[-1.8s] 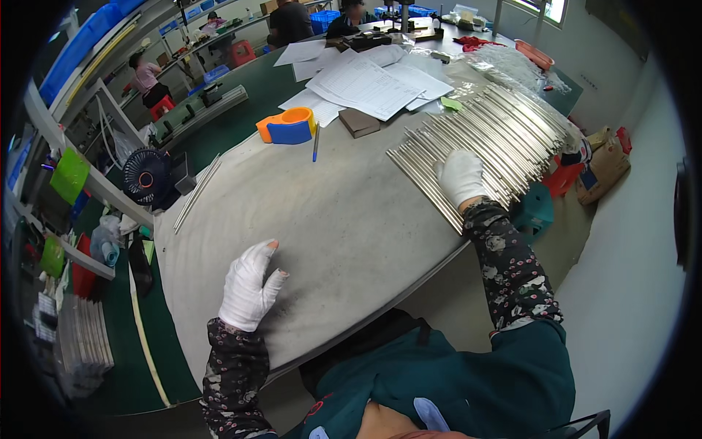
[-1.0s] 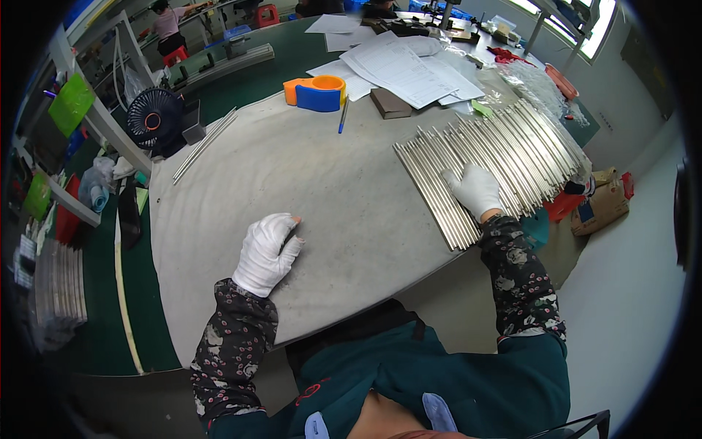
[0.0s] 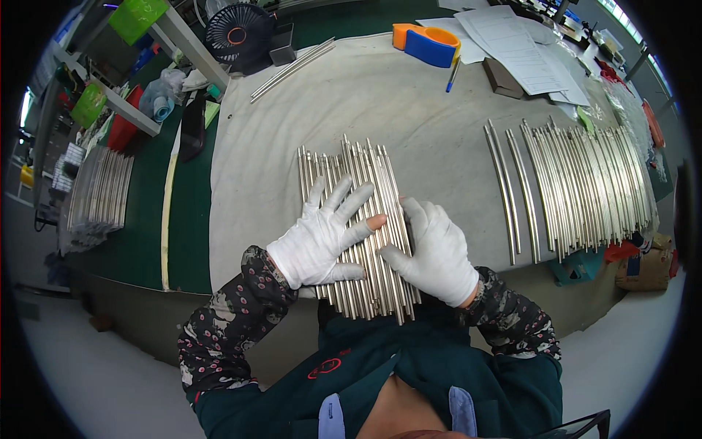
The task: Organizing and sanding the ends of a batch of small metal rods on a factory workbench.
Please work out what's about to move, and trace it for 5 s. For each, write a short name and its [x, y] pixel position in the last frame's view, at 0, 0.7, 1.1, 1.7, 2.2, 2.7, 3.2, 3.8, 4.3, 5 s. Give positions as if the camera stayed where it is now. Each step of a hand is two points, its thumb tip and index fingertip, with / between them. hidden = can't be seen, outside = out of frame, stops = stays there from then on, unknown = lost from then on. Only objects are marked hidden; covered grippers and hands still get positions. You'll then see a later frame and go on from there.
batch of shiny metal rods: [356, 228] [381, 227] [368, 227] [381, 229] [379, 233] [384, 230] [379, 225] [390, 231] [392, 230] [401, 235]
left hand: [361, 279]/[386, 217] [355, 278]/[382, 229] [321, 269]/[345, 223] [391, 260]/[412, 210] [372, 185]/[369, 130] [392, 174]/[388, 133] [443, 147]/[433, 109] [420, 221]/[438, 166] [422, 242]/[447, 199] [427, 238]/[456, 199]
right hand: [388, 249]/[406, 202] [445, 243]/[457, 185] [435, 249]/[440, 193] [444, 236]/[448, 190] [451, 259]/[452, 225] [429, 329]/[414, 307] [450, 330]/[440, 307] [442, 349]/[430, 327] [489, 294]/[486, 296] [484, 281]/[474, 287]

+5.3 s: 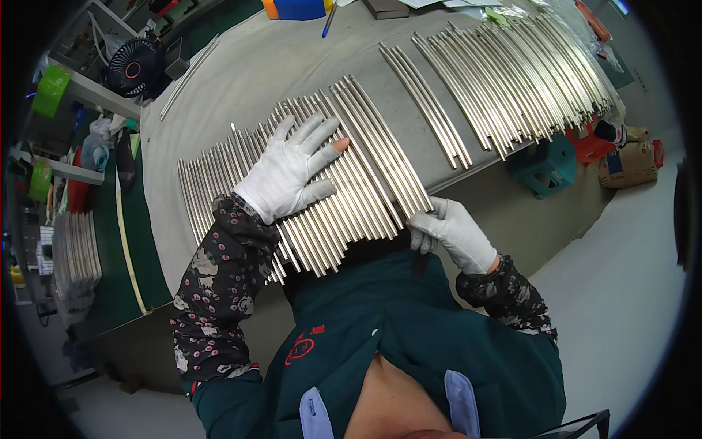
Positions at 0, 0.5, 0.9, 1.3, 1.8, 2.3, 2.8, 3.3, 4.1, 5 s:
brown sanding block: [386, 7] [386, 7] [386, 7] [386, 7] [386, 7] [386, 7] [386, 7] [386, 7] [388, 7] [453, 104]
left hand: [336, 189]/[347, 138] [355, 199]/[371, 144] [351, 203]/[363, 148] [352, 198]/[371, 147] [352, 199]/[371, 148] [349, 200]/[369, 149] [348, 197]/[368, 147] [390, 161]/[395, 158] [408, 171]/[408, 162] [406, 158]/[409, 146]
right hand: [410, 214]/[409, 224] [405, 229]/[400, 244] [404, 226]/[403, 241] [410, 221]/[403, 239] [401, 200]/[393, 218] [408, 230]/[403, 239] [401, 226]/[401, 233] [440, 229]/[441, 235] [394, 33]/[410, 24] [462, 134]/[469, 88]

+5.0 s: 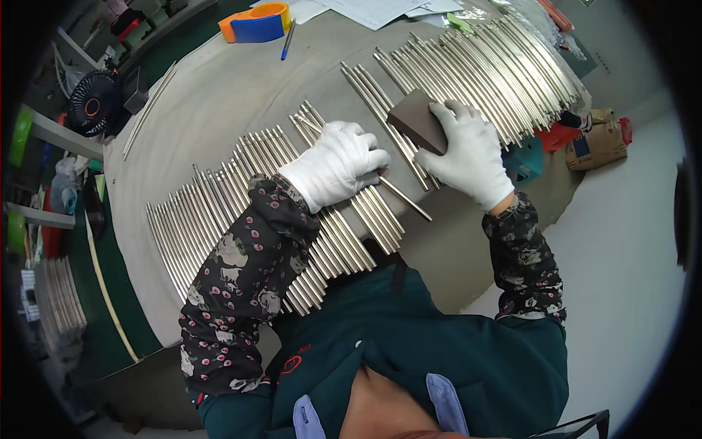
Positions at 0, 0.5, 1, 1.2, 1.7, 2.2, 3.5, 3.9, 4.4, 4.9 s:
brown sanding block: [421, 122] [460, 163] [469, 228] [456, 239] [431, 231] [461, 248] [464, 252] [423, 202] [443, 220] [452, 245]
left hand: [376, 181]/[378, 169] [359, 159]/[367, 154] [354, 205]/[365, 157] [350, 205]/[360, 159] [358, 206]/[364, 158] [365, 203]/[369, 155] [373, 194]/[379, 147] [382, 190]/[381, 141] [384, 181]/[387, 135] [373, 197]/[376, 149]
right hand: [431, 150]/[436, 103] [454, 190]/[478, 140] [453, 254]/[469, 205] [442, 265]/[451, 217] [422, 252]/[420, 207] [450, 273]/[453, 232] [460, 274]/[459, 236] [425, 240]/[424, 194] [436, 244]/[437, 199] [450, 274]/[449, 235]

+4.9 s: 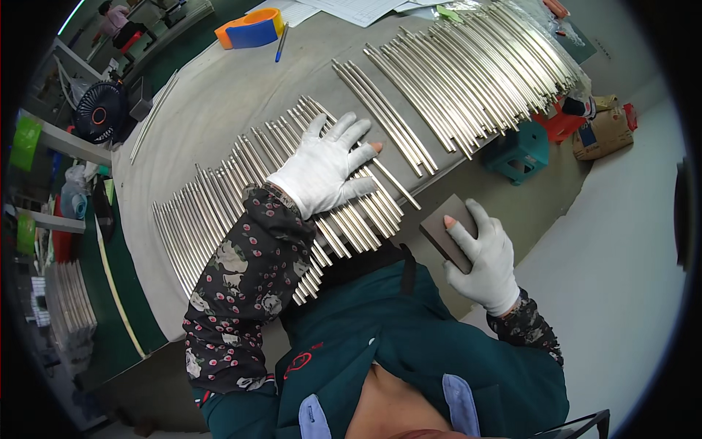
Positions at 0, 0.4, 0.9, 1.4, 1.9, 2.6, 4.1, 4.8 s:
batch of shiny metal rods: [278, 209] [275, 216] [277, 211] [274, 209] [272, 208] hidden [283, 210] [292, 201]
brown sanding block: [451, 232] [413, 254] [403, 259] [441, 230] [420, 205] [454, 224] [410, 270] [341, 273]
single shiny metal rod: [367, 153] [349, 167] hidden hidden hidden hidden hidden hidden
left hand: [371, 189]/[372, 143] [338, 210]/[345, 151] [351, 187]/[359, 140] unknown
right hand: [453, 265]/[449, 224] [421, 286]/[408, 246] [409, 292]/[398, 252] [436, 262]/[440, 215] [417, 233]/[413, 189] [448, 252]/[453, 209] [418, 295]/[403, 263] [356, 280]/[328, 295]

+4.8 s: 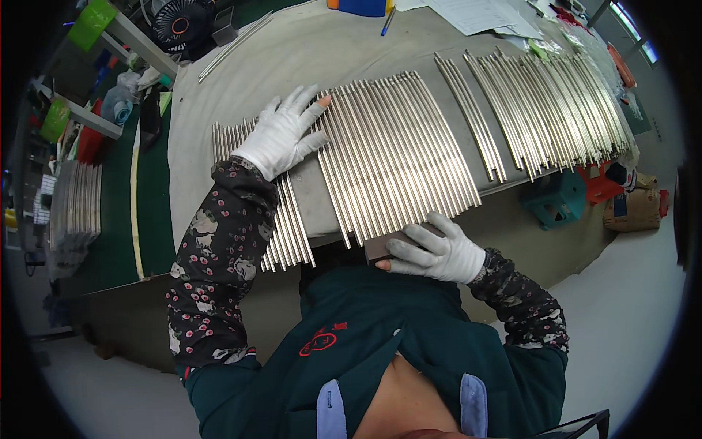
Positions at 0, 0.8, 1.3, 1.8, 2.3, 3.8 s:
brown sanding block: [389, 248] [370, 274] [352, 259] [360, 274] [307, 276] [459, 177]
left hand: [328, 137]/[325, 97] [300, 129]/[297, 89] [314, 124]/[313, 94] [280, 187]/[281, 136] [269, 120]/[262, 96] [369, 262]/[364, 194]
right hand: [398, 259]/[374, 264] [389, 284]/[362, 287] [368, 270]/[342, 273] [377, 286]/[355, 289] [330, 294]/[304, 287] [452, 206]/[457, 174]

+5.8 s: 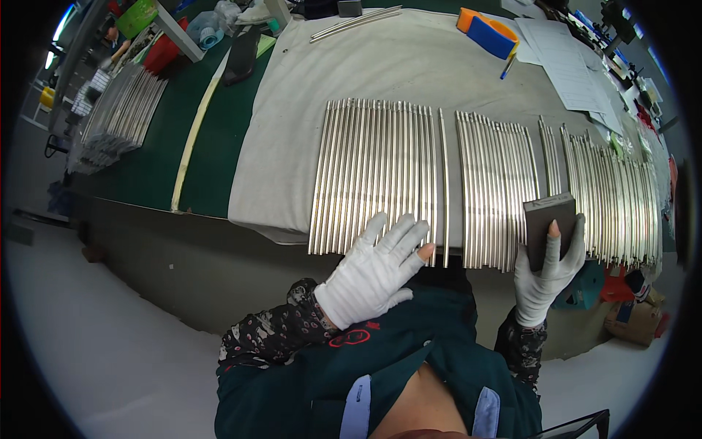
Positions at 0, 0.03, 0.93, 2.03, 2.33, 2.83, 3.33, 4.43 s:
batch of shiny metal rods: [422, 182] [422, 182] [430, 187] [425, 187] [427, 183] [422, 187] [408, 183] [398, 182]
brown sanding block: [550, 229] [554, 229] [576, 193] stops
left hand: [406, 299]/[431, 252] [404, 301]/[430, 254] [403, 297]/[418, 272] [410, 288]/[452, 224] [422, 291]/[464, 231] [391, 281]/[421, 224] [310, 244]/[316, 181] [306, 242]/[307, 179]
right hand: [528, 245]/[555, 219] [532, 244]/[559, 217] [553, 207]/[577, 179] [497, 240]/[513, 195] [498, 241]/[507, 190] [446, 262]/[456, 208] [360, 269]/[369, 202] [476, 244]/[500, 181]

